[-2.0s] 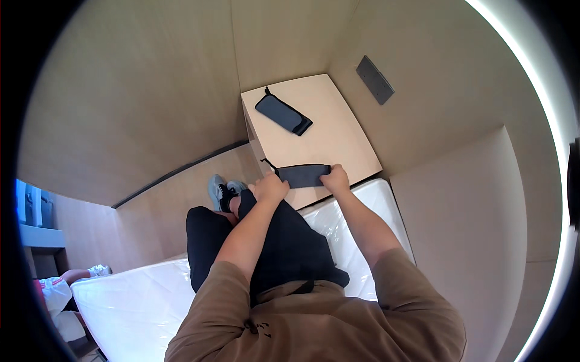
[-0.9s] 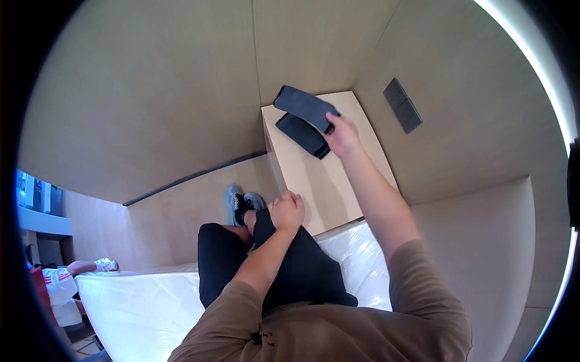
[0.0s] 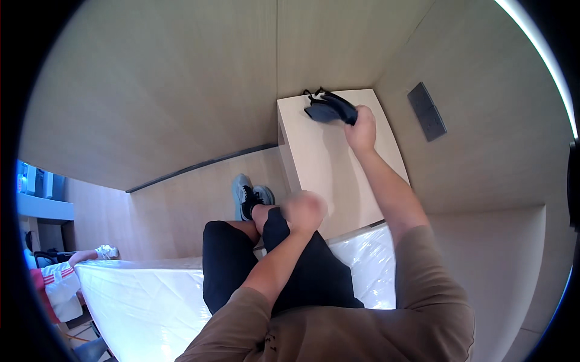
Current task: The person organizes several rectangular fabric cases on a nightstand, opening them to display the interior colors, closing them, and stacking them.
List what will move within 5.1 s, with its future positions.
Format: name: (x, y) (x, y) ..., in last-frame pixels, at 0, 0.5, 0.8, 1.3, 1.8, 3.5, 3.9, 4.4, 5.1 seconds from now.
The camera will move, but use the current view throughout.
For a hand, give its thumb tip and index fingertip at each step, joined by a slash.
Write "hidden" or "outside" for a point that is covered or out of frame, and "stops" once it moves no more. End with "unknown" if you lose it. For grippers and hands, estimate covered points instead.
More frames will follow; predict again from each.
green and gray cloth with black trim: (339, 106) (331, 125) (353, 94) (330, 141) (347, 147) (345, 191) (346, 189) (343, 211) (347, 194)
pink and gray cloth with black trim: (321, 112) (322, 104) (323, 127) stops
left hand: (316, 200)/(312, 201) (322, 204)/(316, 207) (323, 205)/(316, 207) (324, 206)/(317, 207) (320, 201)/(313, 203) (308, 209)/(305, 194) (302, 196)/(297, 195) (304, 239)/(307, 231) (316, 187)/(305, 185)
right hand: (347, 121)/(355, 112) (327, 134)/(343, 123) (345, 102)/(358, 94) (337, 155)/(344, 150) (368, 137)/(364, 140) (350, 227)/(351, 220) (340, 238)/(340, 234) (355, 257)/(356, 254) (365, 204)/(372, 209)

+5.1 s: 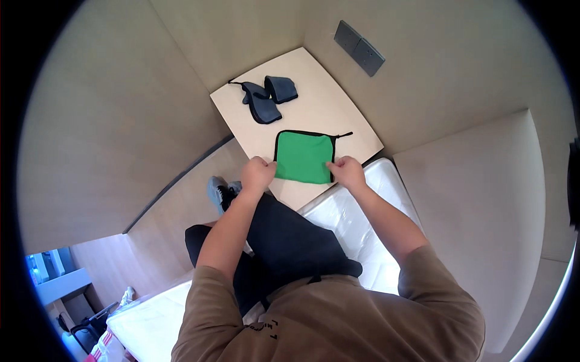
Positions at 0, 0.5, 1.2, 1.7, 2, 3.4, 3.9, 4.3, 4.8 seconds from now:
left hand: (272, 162)/(261, 164) (277, 168)/(273, 171) (302, 208)/(301, 175) (304, 207)/(282, 169) (305, 207)/(284, 175) (303, 171)/(291, 147) (306, 175)/(291, 147) (301, 196)/(288, 164) (279, 195)/(281, 190)
right hand: (328, 161)/(337, 164) (327, 178)/(333, 183) (306, 198)/(304, 171) (318, 195)/(320, 171) (332, 185)/(326, 177) (320, 145)/(321, 141) (302, 167)/(302, 143) (325, 194)/(319, 177) (333, 184)/(327, 181)

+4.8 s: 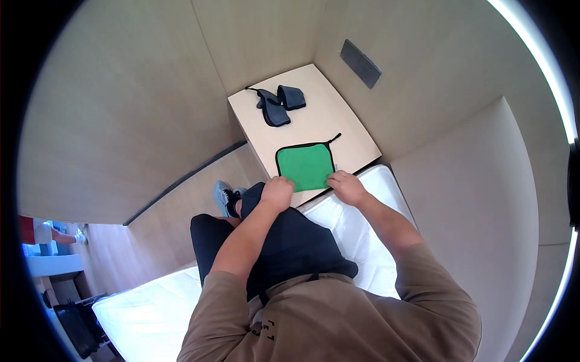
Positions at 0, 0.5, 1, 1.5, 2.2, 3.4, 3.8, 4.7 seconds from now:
green and gray cloth with black trim: (305, 167) (306, 162) (304, 159) (303, 157) (308, 154) (306, 166) (304, 173) (324, 205)
left hand: (284, 193)/(286, 190) (281, 174)/(281, 170) (275, 156)/(280, 155) (277, 155)/(278, 149) (298, 165)/(292, 146) (277, 186)/(249, 164) (310, 184)/(306, 188) (305, 176)/(314, 176)
right hand: (334, 187)/(329, 184) (335, 168)/(332, 166) (329, 148)/(326, 145) (328, 147)/(326, 145) (329, 150)/(328, 141) (318, 177)/(326, 163) (315, 182)/(319, 187) (339, 229)/(323, 211)

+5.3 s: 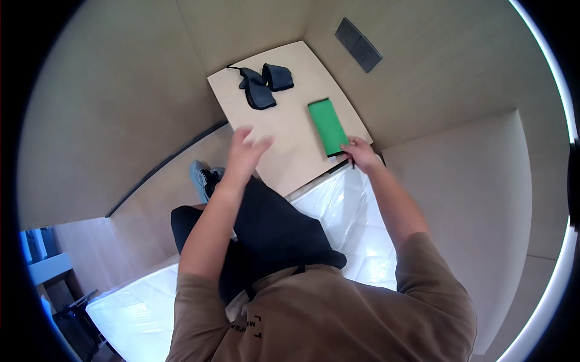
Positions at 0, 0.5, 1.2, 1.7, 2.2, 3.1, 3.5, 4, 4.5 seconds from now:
pink and gray cloth with black trim: (256, 90) (256, 90) (270, 81) (252, 90) (279, 147) (286, 163) (279, 152) (278, 154) (281, 158)
left hand: (271, 141)/(251, 130) (198, 215)/(180, 209) (202, 210)/(188, 207) (204, 200)/(182, 189) (233, 120)/(234, 113) (263, 189)/(261, 185) (256, 141)/(251, 142) (258, 174)/(242, 166) (258, 177)/(253, 166)
right hand: (344, 149)/(342, 142) (297, 120)/(301, 114) (281, 65)/(278, 68) (273, 31)/(263, 36) (303, 94)/(302, 94) (309, 178)/(311, 179) (302, 136)/(307, 134) (306, 165)/(315, 169) (307, 170)/(312, 170)

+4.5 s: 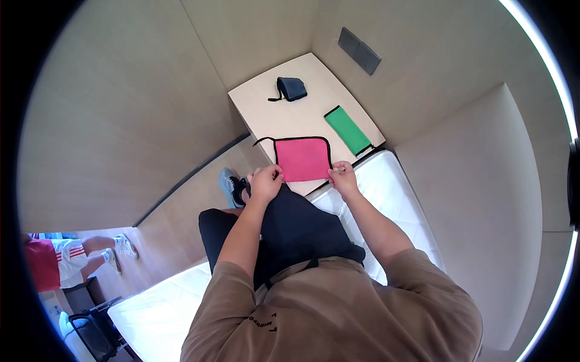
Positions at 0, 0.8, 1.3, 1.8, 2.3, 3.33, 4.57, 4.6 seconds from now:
pink and gray cloth with black trim: (303, 159) (304, 160) (304, 161) (293, 160) (298, 157) (322, 193) (318, 188) (324, 192)
left hand: (282, 179)/(277, 169) (283, 159)/(282, 159) (276, 154)/(273, 155) (270, 157)/(263, 155) (314, 181)/(311, 168) (294, 181)/(300, 177) (322, 189)/(325, 178) (324, 189)/(327, 177)
right hand: (328, 170)/(332, 170) (330, 163)/(331, 161) (326, 152)/(329, 151) (313, 162)/(327, 158) (312, 157)/(302, 155) (348, 194)/(341, 194) (364, 200)/(348, 176) (362, 197)/(353, 172)

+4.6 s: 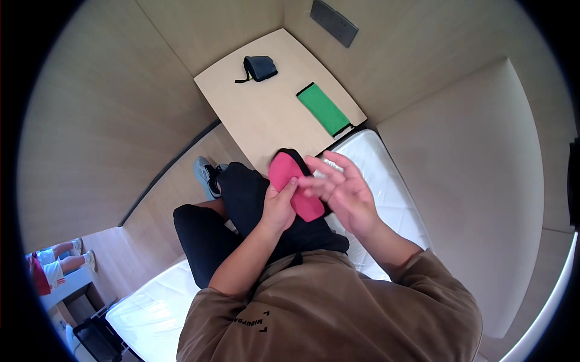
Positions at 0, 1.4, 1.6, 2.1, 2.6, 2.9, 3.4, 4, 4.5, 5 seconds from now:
pink and gray cloth with black trim: (294, 181) (321, 155) (330, 155) (332, 169) (322, 187) (313, 180) (319, 116) (318, 104) (314, 98) (314, 98)
yellow and gray cloth with black trim: (260, 68) (260, 68) (260, 68) (260, 68) (260, 68) (260, 68) (260, 68) (260, 68) (262, 63) (232, 105)
left hand: (293, 177)/(297, 164) (290, 171)/(290, 164) (316, 203)/(319, 195) (337, 224)/(342, 213) (305, 170)/(300, 170) (285, 163)/(279, 160) (292, 102)/(286, 82) (261, 180)/(253, 169) (262, 176)/(253, 170) (252, 163)/(249, 155)
right hand: (332, 189)/(322, 160) (353, 158)/(353, 149) (350, 143)/(347, 133) (332, 151)/(320, 144) (322, 169)/(314, 169) (329, 201)/(320, 197) (336, 145)/(335, 139) (346, 114)/(355, 108) (270, 85)/(270, 73) (259, 96)/(263, 82)

